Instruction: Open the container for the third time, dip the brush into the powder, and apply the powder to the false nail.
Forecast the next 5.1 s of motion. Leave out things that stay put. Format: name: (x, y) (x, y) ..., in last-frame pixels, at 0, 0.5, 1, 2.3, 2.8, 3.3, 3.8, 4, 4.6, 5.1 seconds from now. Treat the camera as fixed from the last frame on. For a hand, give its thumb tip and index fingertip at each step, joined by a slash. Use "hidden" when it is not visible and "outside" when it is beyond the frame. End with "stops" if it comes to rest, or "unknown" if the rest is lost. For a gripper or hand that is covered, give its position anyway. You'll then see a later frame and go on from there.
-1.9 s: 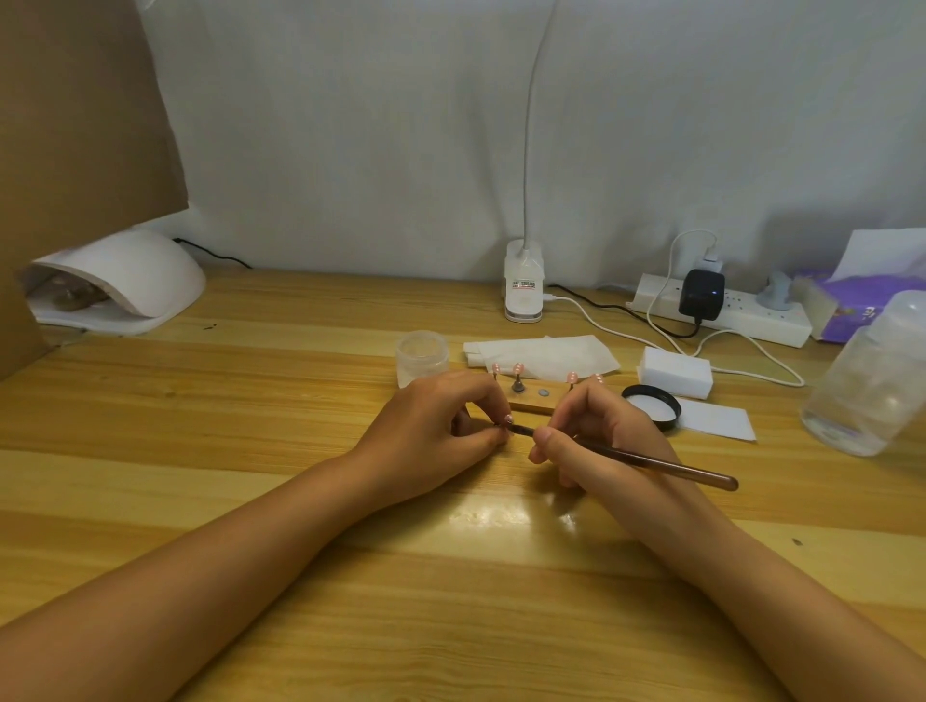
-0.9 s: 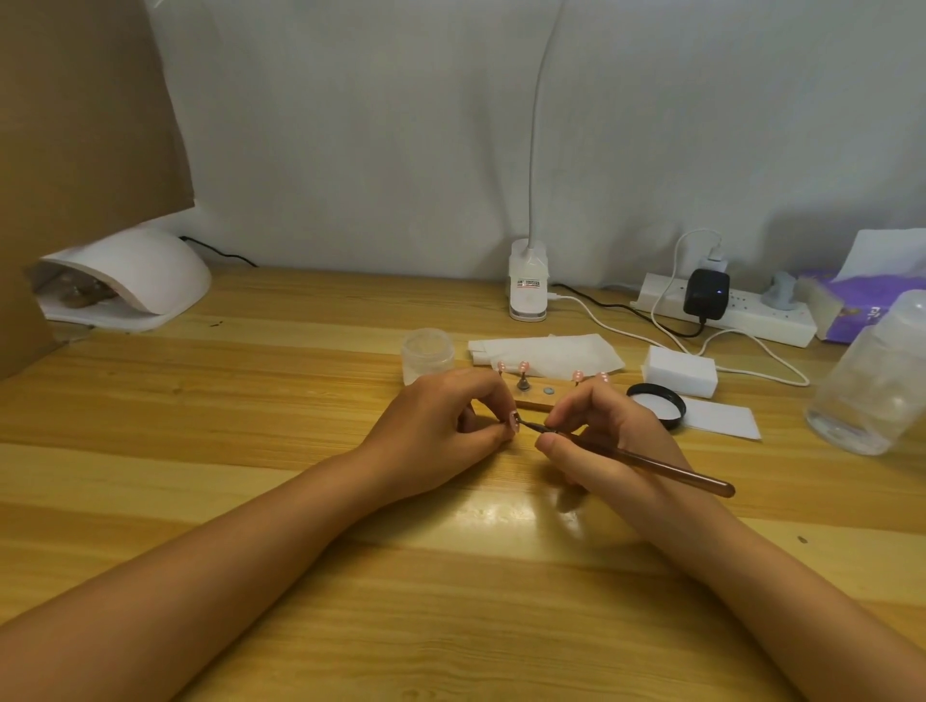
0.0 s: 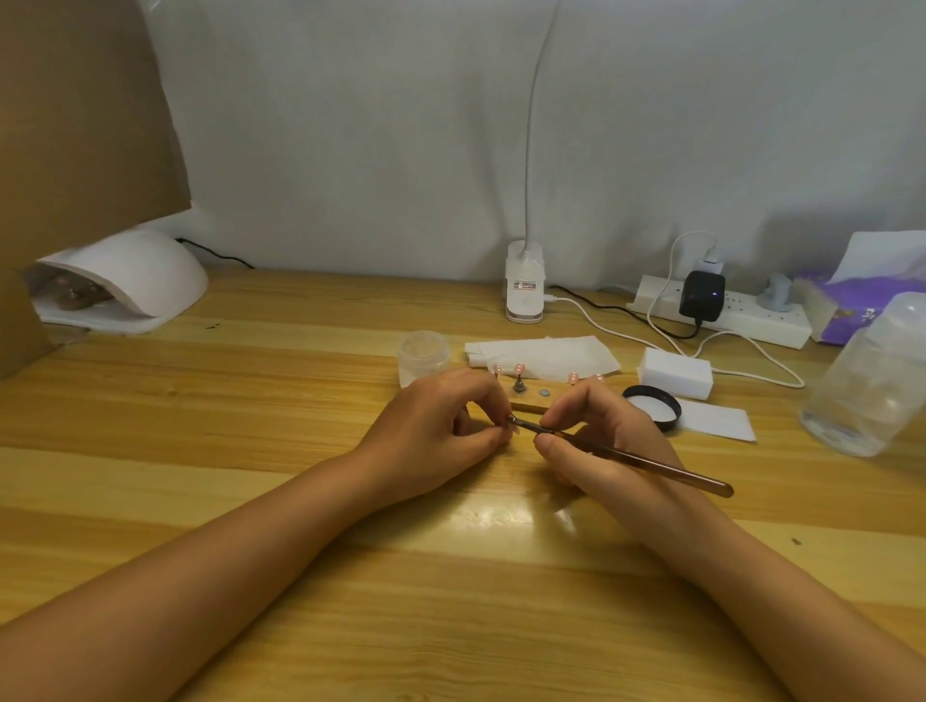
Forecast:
rose-gold nail brush: (622, 456) (632, 458) (620, 455) (635, 436) (641, 424) (638, 436) (637, 438) (644, 446) (650, 447) (587, 468)
right hand: (532, 440)/(540, 423) (537, 450)/(547, 434) (530, 436)/(541, 421) (545, 419)/(553, 424) (558, 397)/(561, 414) (547, 416)/(555, 428) (547, 415)/(556, 420) (550, 428)/(559, 429) (559, 416)/(564, 419) (517, 448)/(526, 401)

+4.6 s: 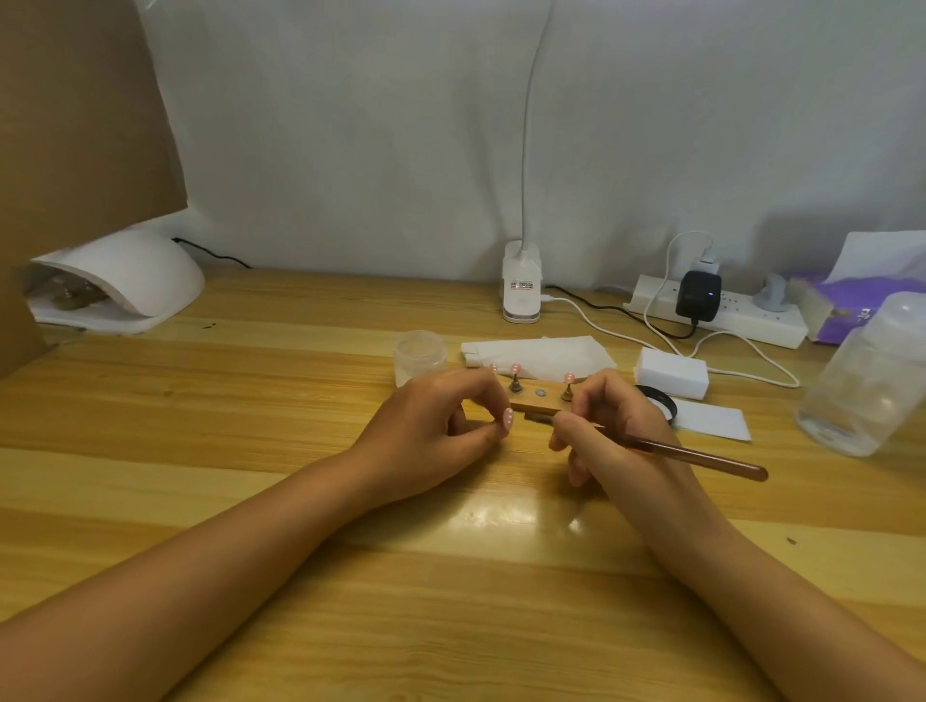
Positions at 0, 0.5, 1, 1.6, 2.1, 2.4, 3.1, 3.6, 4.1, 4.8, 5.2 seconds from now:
rose-gold nail brush: (645, 446) (582, 466) (593, 464) (599, 461) (593, 457) (599, 455) (629, 438) (614, 445) (610, 448) (609, 444) (610, 436)
small translucent powder jar: (420, 356) (420, 356) (420, 356) (419, 357) (446, 357) (419, 357) stops
wooden nail display stand: (540, 398) (540, 398) (540, 398) (540, 398) (540, 398) (540, 398) (540, 396) (544, 416) (541, 424) (541, 417) (540, 411)
pink false nail on metal peg: (508, 420) (518, 429) (535, 419) (540, 427) (540, 424) (543, 424) (574, 390) (560, 400) (552, 409) (534, 395) (534, 395)
pink false nail on metal peg: (569, 385) (569, 385) (569, 385) (569, 385) (569, 385) (569, 385) (569, 385) (569, 385) hidden hidden (579, 414)
left hand: (505, 427)/(508, 422) (515, 436)/(509, 413) (527, 434)/(514, 397) (443, 366)/(381, 312) (476, 376)/(423, 313) (444, 369)/(397, 323) (506, 421)/(489, 358) (502, 436)/(502, 395) (506, 444)/(505, 400) (494, 429)/(497, 389) (496, 416)/(488, 383)
right hand: (554, 415)/(560, 418) (512, 447)/(521, 400) (524, 435)/(539, 390) (537, 433)/(549, 396) (533, 427)/(547, 386) (536, 425)/(550, 386) (561, 398)/(593, 356) (550, 410)/(568, 365) (545, 415)/(562, 372) (568, 413)/(575, 373) (573, 418)/(590, 368)

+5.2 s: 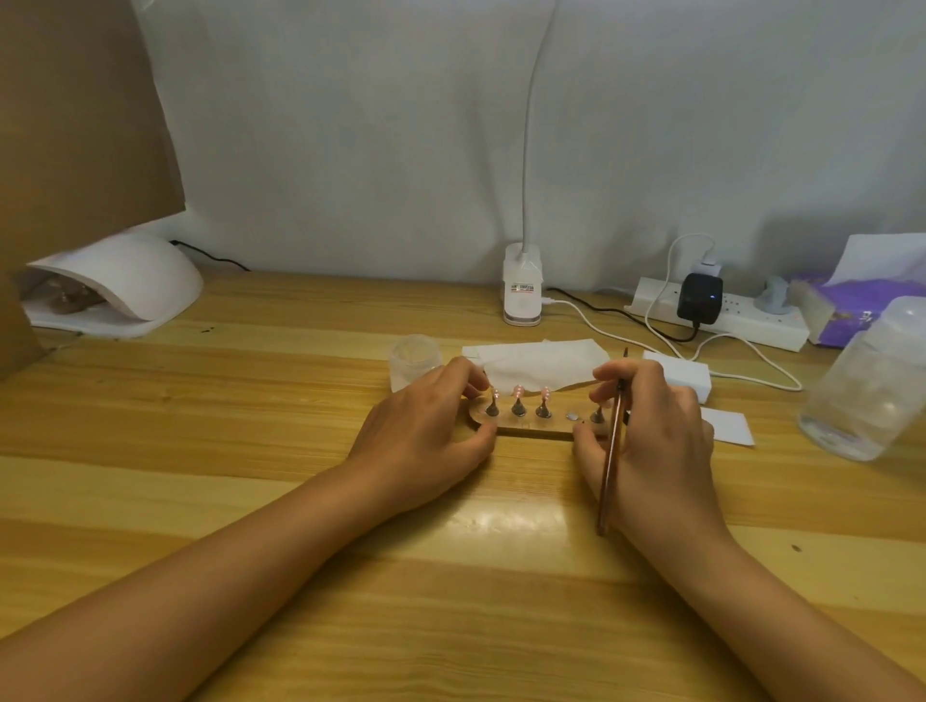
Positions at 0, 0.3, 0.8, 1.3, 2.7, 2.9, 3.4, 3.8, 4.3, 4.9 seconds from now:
rose-gold nail brush: (613, 443) (596, 460) (593, 466) (587, 478) (633, 464) (649, 457) (666, 443) (657, 454) (664, 451) (691, 458)
pink false nail on metal peg: (582, 421) (580, 429) (570, 434) (571, 433) (517, 445) (521, 448) (516, 438) (515, 434) (513, 427) (513, 435)
left hand: (498, 422)/(490, 390) (500, 420)/(486, 387) (503, 429)/(471, 399) (518, 447)/(517, 427) (516, 448)/(527, 435) (517, 450)/(535, 439) (521, 444)/(522, 437) (519, 441)/(522, 438) (519, 432)/(527, 421) (468, 380)/(448, 338)
right hand: (576, 424)/(593, 375) (565, 457)/(588, 393) (574, 444)/(586, 394) (575, 441)/(580, 412) (556, 398)/(549, 403) (587, 377)/(558, 392) (580, 396)/(571, 402) (554, 418)/(565, 422) (571, 409)/(560, 411) (590, 399)/(594, 393)

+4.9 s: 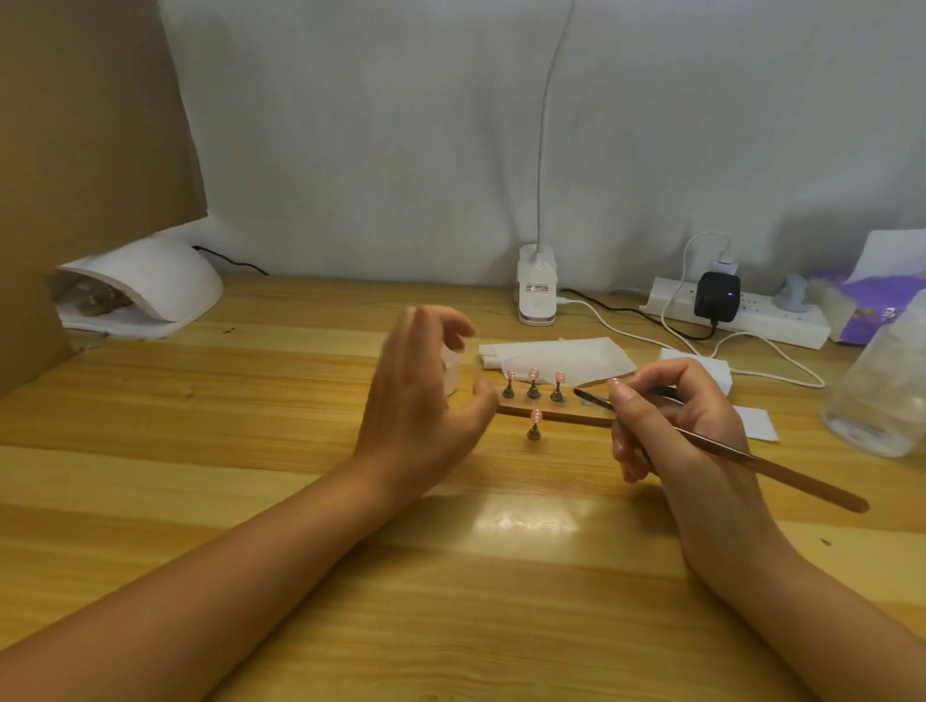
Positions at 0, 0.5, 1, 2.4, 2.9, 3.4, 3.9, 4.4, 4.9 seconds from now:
rose-gold nail brush: (716, 447) (663, 432) (614, 474) (628, 458) (653, 432) (678, 431) (667, 445) (656, 451) (673, 451)
small translucent powder jar: (450, 368) (436, 363) (496, 399) (475, 376) (431, 365) stops
left hand: (488, 374)/(468, 333) (470, 381)/(419, 315) (523, 433)/(485, 349) (506, 396)/(448, 338) (458, 383)/(409, 321) (538, 439)/(528, 415) (534, 429)/(531, 427) (531, 439)/(534, 433) (536, 439)/(538, 433)
right hand: (612, 390)/(616, 385) (604, 401)/(580, 369) (552, 453)/(545, 436) (575, 424)/(607, 407) (593, 391)/(610, 385) (616, 392)/(593, 387) (579, 403)/(583, 414) (566, 416)/(575, 424) (576, 427)/(584, 431)

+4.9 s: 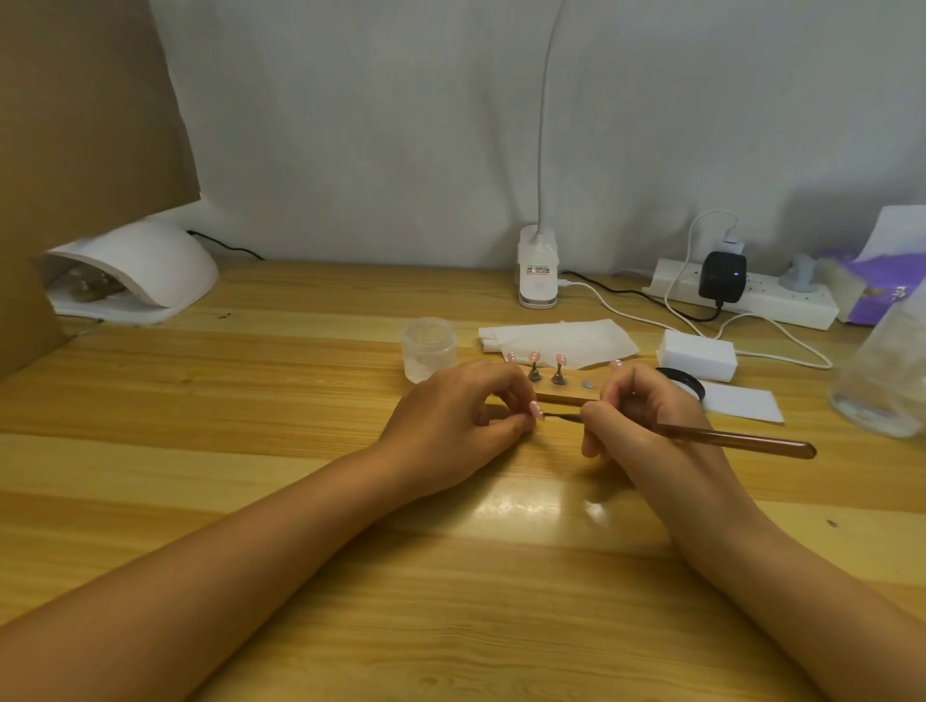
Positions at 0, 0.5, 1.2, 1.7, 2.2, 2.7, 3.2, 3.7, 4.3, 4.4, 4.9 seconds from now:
rose-gold nail brush: (677, 433) (666, 438) (671, 419) (674, 421) (670, 421) (677, 422) (668, 438) (665, 446) (663, 446) (667, 446) (676, 424)
right hand: (578, 409)/(586, 414) (566, 414)/(577, 414) (583, 378)/(588, 404) (583, 386)/(594, 408) (577, 382)/(588, 408) (586, 389)/(595, 410) (567, 398)/(581, 399) (559, 418)/(574, 419) (558, 417)/(574, 416) (562, 422)/(575, 422) (578, 383)/(588, 406)

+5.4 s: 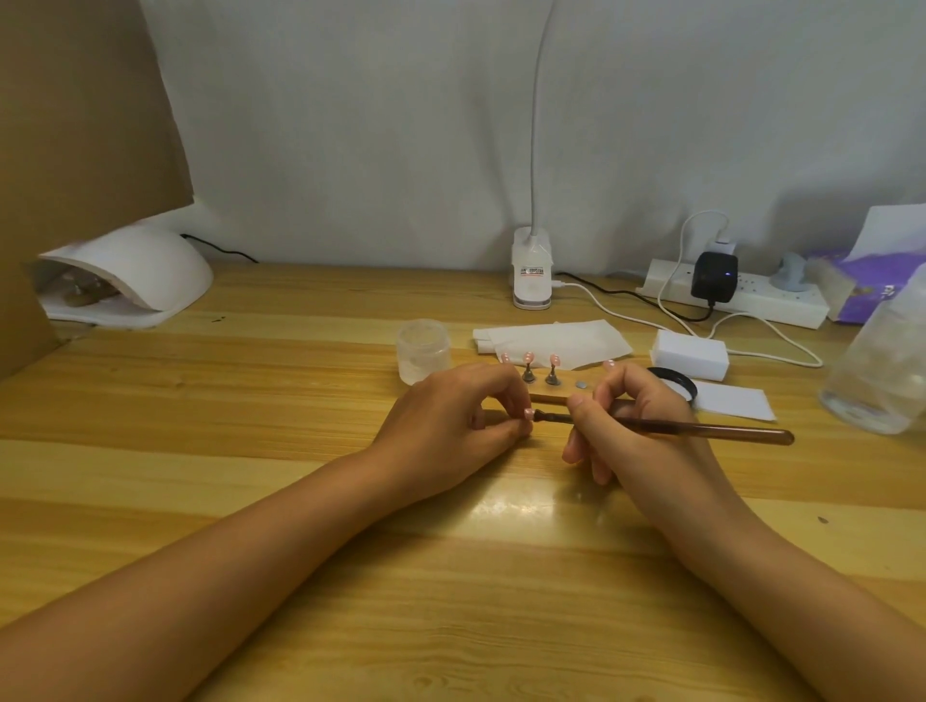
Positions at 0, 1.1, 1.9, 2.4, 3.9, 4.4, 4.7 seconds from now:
rose-gold nail brush: (664, 427) (676, 422) (648, 447) (655, 439) (653, 451) (632, 448) (598, 460)
right hand: (569, 392)/(584, 411) (579, 389)/(591, 407) (544, 414)/(561, 412) (552, 401)/(567, 405) (541, 427)/(563, 423) (558, 394)/(562, 376) (530, 423)/(543, 374)

